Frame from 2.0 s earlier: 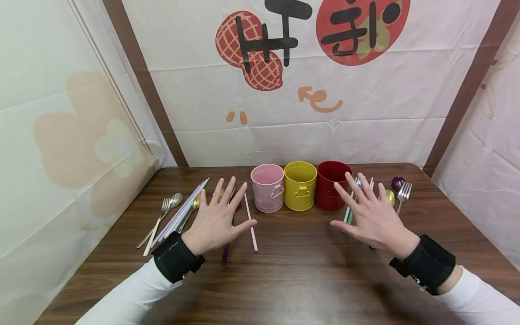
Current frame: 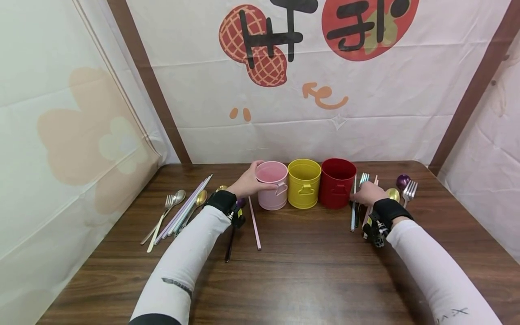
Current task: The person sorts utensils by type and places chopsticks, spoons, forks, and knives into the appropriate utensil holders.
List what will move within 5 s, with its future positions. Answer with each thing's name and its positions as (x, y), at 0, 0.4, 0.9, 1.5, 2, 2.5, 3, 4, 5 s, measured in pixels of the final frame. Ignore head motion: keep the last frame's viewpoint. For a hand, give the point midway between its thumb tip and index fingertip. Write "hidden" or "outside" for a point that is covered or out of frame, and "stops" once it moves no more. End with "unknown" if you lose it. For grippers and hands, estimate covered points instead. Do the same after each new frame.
light blue chopstick: (354, 202) (367, 183) (385, 124) (327, 109) (286, 147) (278, 158) (271, 157) stops
left hand: (260, 174) (260, 174) (259, 174) (260, 174) (259, 173) (259, 174) (260, 174) (261, 166) (292, 171)
right hand: (343, 198) (356, 185) (370, 125) (305, 121) (271, 160) (270, 165) (271, 165) (332, 151) (351, 192)

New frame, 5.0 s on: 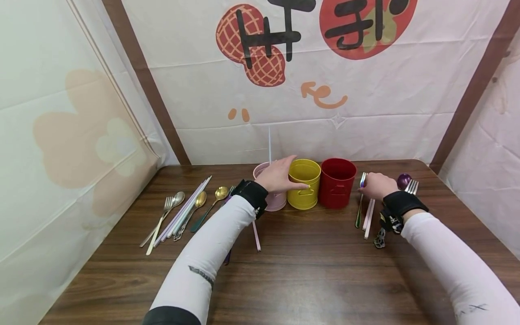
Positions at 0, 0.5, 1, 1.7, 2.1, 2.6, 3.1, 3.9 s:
iridescent fork: (361, 200) (361, 200) (361, 199) (375, 156) (386, 126) (344, 127) (322, 149) (311, 165)

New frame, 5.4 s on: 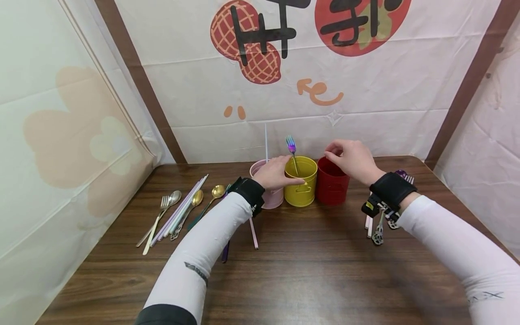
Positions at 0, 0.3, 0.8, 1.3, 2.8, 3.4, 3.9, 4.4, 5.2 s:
pink chopstick: (367, 220) (367, 220) (367, 220) (367, 220) (365, 197) (370, 160) (369, 100) (309, 117) (275, 154)
left hand: (288, 167) (296, 162) (315, 165) (299, 164) (255, 172) stops
right hand: (316, 154) (331, 155) (349, 169) (357, 192) (356, 199) (360, 162) (354, 114) (295, 125) (263, 164)

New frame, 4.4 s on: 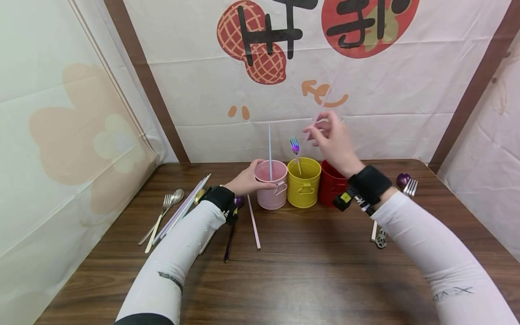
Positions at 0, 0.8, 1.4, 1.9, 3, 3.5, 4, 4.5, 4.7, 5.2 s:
pink chopstick: (316, 118) (279, 155) (283, 162) (285, 167) stops
pale cream chopstick: (375, 228) (375, 228) (375, 228) (375, 228) (375, 228) (375, 228) (375, 209) (380, 201) (386, 186) (395, 123)
right hand: (301, 126) (267, 164) (267, 164) (278, 158) (370, 148) (368, 199) (364, 211) (368, 202) (374, 188) (377, 134)

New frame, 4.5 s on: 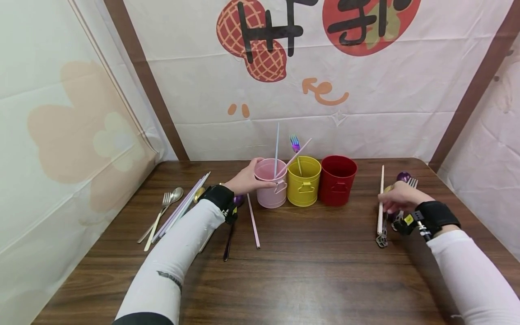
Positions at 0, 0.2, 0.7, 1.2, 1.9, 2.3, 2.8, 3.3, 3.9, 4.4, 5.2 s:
pale cream chopstick: (381, 200) (387, 184) (398, 120) (342, 111) (300, 126) (289, 137) (283, 156) (277, 158) (270, 157) stops
left hand: (259, 172) (259, 172) (259, 172) (259, 172) (259, 171) (259, 171) (259, 172) (259, 172) (259, 172) (256, 157) (314, 161)
right hand: (368, 202) (374, 187) (378, 132) (322, 128) (281, 142) (273, 151) (270, 164) (269, 161) (278, 155) (303, 148) (361, 174)

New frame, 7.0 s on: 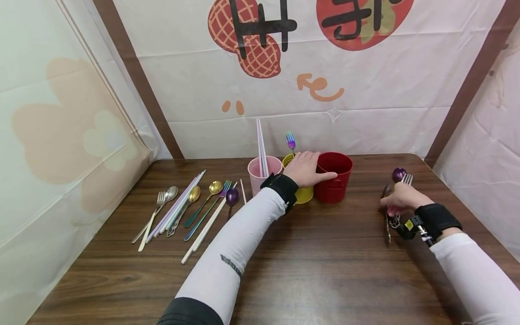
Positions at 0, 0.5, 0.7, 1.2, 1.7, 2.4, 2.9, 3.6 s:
gold iridescent spoon with ornate handle: (386, 213) (387, 180) (387, 161) (380, 125) (359, 143) (347, 159) (336, 164) (336, 164)
right hand: (373, 207) (373, 176) (372, 156) (365, 123) (346, 141) (337, 158) (338, 157) (342, 155)

